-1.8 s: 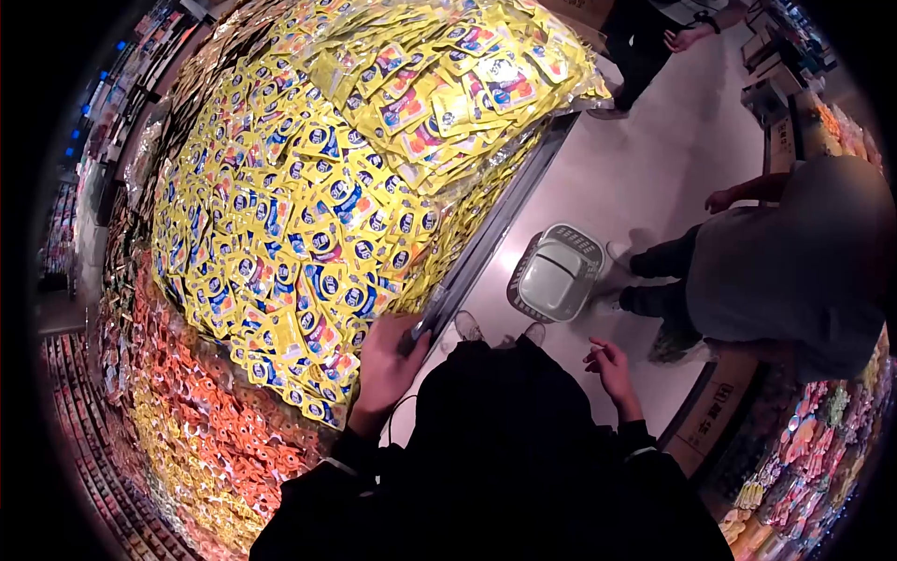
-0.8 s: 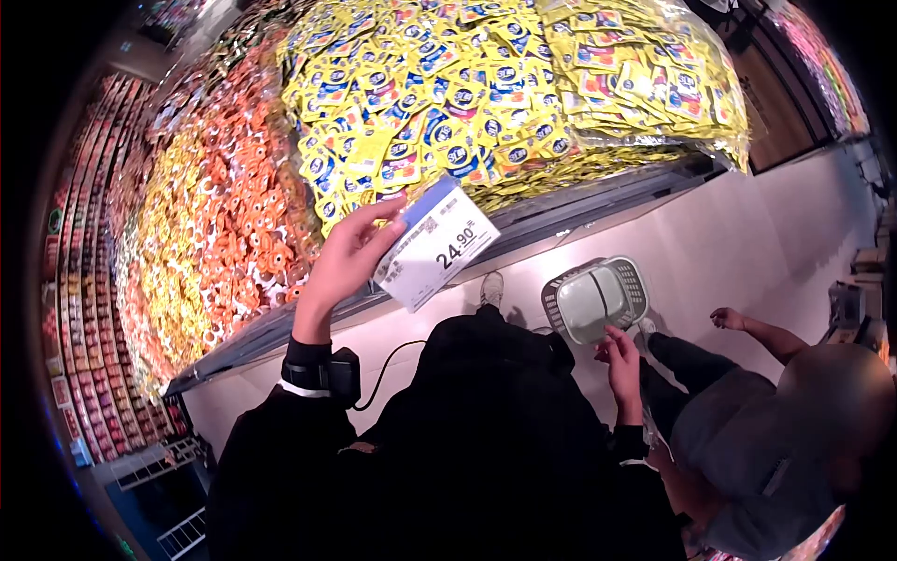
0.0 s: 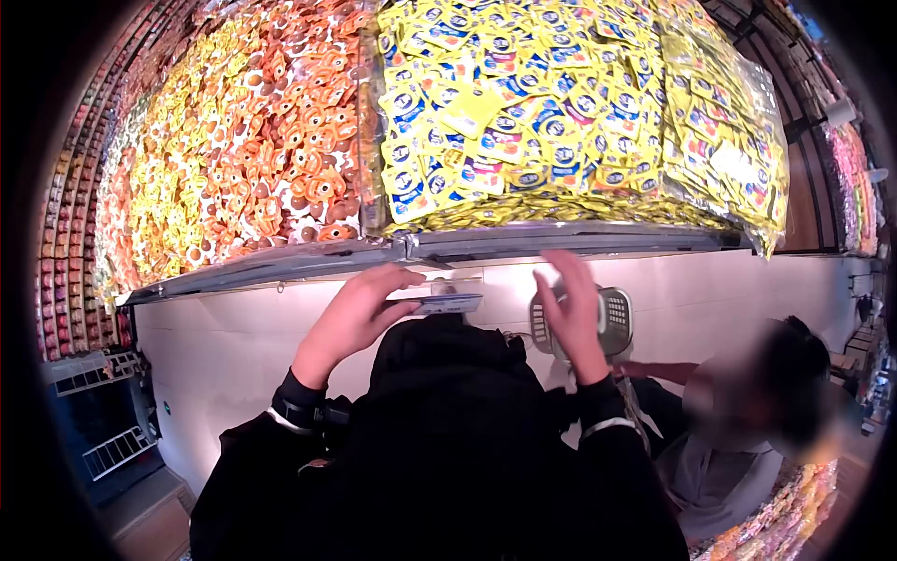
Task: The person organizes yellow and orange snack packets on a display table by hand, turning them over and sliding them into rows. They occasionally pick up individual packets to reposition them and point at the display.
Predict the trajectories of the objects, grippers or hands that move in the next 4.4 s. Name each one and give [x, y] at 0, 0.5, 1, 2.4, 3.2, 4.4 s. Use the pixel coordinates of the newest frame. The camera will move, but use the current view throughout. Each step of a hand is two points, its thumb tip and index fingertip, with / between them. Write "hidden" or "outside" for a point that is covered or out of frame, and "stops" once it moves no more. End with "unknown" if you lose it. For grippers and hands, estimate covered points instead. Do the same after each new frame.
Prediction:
white and blue price tag: [440, 303] [416, 264] [436, 229] [564, 224] stops
left hand: [414, 304]/[422, 277] [389, 273]/[400, 248] [410, 246]/[418, 220] [523, 237]/[543, 210] [547, 241]/[550, 220] [542, 240]/[546, 222]
right hand: [538, 273]/[546, 250] [547, 228]/[545, 217] [569, 231]/[563, 217] [586, 237]/[592, 216] [586, 249]/[599, 229] [585, 244]/[594, 218]

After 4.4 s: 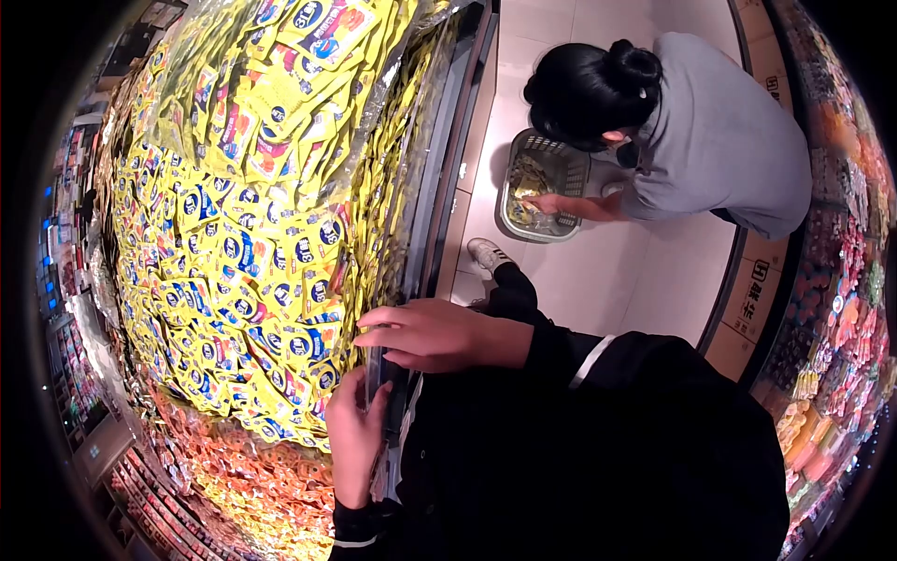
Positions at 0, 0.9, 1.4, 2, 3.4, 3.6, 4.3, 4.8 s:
left hand: [384, 386]/[368, 371] [380, 389]/[358, 369] [344, 428]/[325, 421] [331, 436]/[297, 443] [365, 459]/[356, 465] [369, 462]/[356, 469] [371, 465]/[361, 464] [368, 462]/[362, 459]
right hand: [393, 350]/[362, 339] [398, 363]/[361, 343] [383, 376]/[349, 363] [344, 330]/[333, 325] [331, 405]/[303, 402] [336, 430]/[304, 430] [335, 444]/[324, 443] [334, 447]/[313, 435]

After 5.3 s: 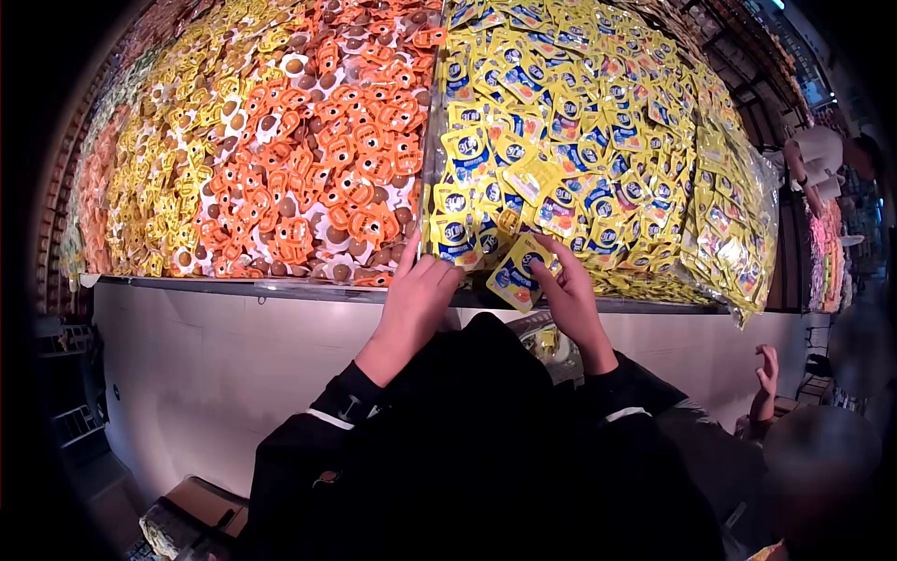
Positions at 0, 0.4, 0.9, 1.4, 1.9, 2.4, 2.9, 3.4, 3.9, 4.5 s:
yellow snack packet with blue logo: [521, 272] [539, 269] [551, 265] [520, 271] [497, 280] [480, 280] [472, 284] [477, 281] stops
left hand: [448, 278]/[458, 272] [462, 263]/[466, 255] [470, 260]/[476, 251] [467, 259]/[474, 252] [466, 274]/[468, 266] [461, 283]/[469, 270] [432, 280]/[445, 272] [430, 274]/[445, 263] [451, 280]/[463, 270] [460, 287]/[457, 279]
right hand: [531, 265]/[531, 239] [547, 258]/[552, 236] [556, 270]/[556, 251] [536, 283]/[537, 267] [515, 292]/[510, 278] [497, 293]/[494, 283] [487, 291]/[496, 285] [493, 293]/[489, 278] stops

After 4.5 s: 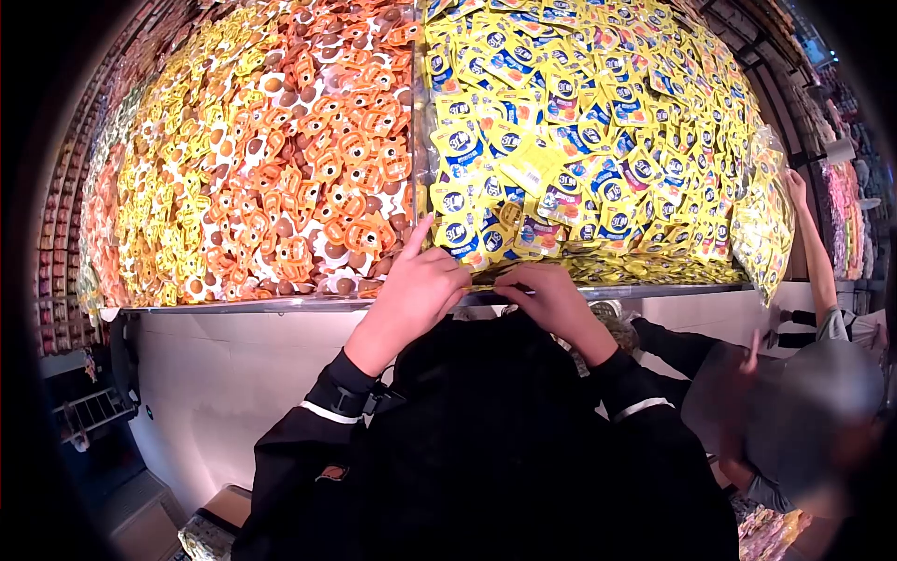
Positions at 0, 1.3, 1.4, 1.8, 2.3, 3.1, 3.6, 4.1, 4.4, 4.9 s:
yellow snack packet with blue logo: [484, 280] [650, 339] [671, 336] [696, 360] [600, 320] [506, 284] hidden hidden hidden hidden
left hand: [465, 290]/[461, 282] [474, 284]/[465, 281] [477, 284]/[467, 280] [476, 284]/[467, 280] [474, 284]/[467, 277] [473, 284]/[466, 279] [472, 285]/[465, 278] [503, 304]/[498, 281] [504, 296]/[499, 283] [487, 291]/[490, 284]
right hand: [501, 289]/[501, 282] [702, 302]/[691, 323] [711, 299]/[701, 317] [748, 327]/[727, 352] [626, 315]/[620, 311] [529, 290]/[530, 275] [521, 294]/[524, 285] [517, 292]/[512, 279] stops

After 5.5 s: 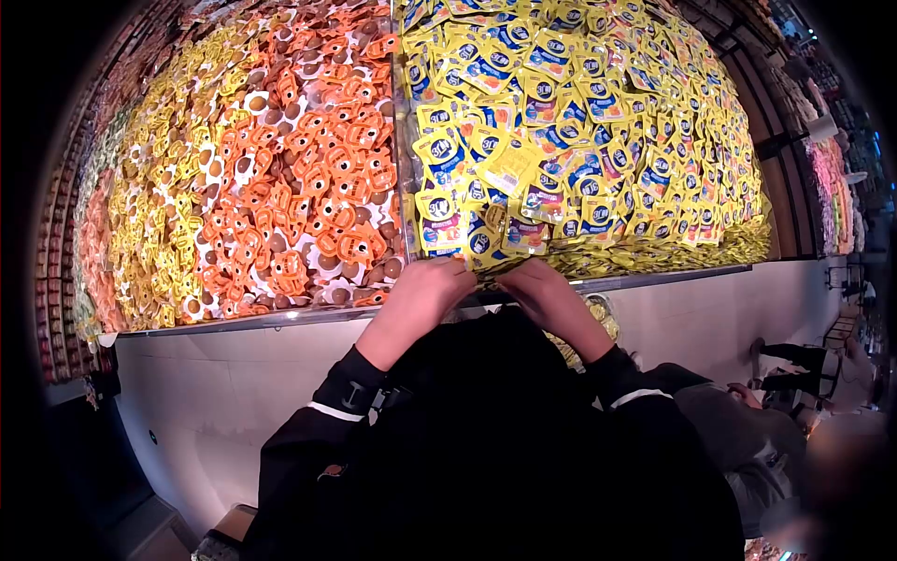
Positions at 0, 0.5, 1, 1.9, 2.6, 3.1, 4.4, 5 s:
right hand: [505, 288]/[499, 275] [498, 285]/[497, 276] [499, 289]/[499, 279] [443, 155]/[439, 118] [558, 291]/[548, 278] [555, 283]/[540, 268] [535, 281]/[527, 263] [550, 286]/[537, 271]

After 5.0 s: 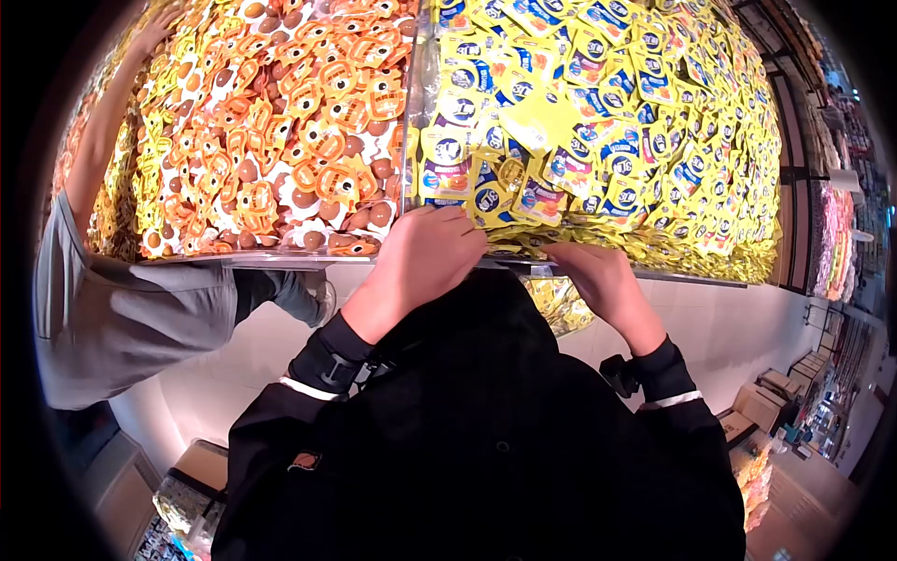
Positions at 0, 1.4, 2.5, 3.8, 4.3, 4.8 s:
yellow snack packet with blue logo: [516, 247] [552, 244] [554, 239] [551, 247] [536, 241] [520, 245]
left hand: [478, 247]/[469, 245] [536, 238]/[522, 231] [533, 226]/[518, 222] [526, 235]/[516, 225] [513, 243]/[502, 231] [487, 255]/[485, 241]
right hand: [560, 264]/[549, 245] [583, 243]/[576, 226] [582, 278]/[576, 205] [568, 252]/[564, 228] [565, 252]/[560, 247] [551, 260]/[556, 258]

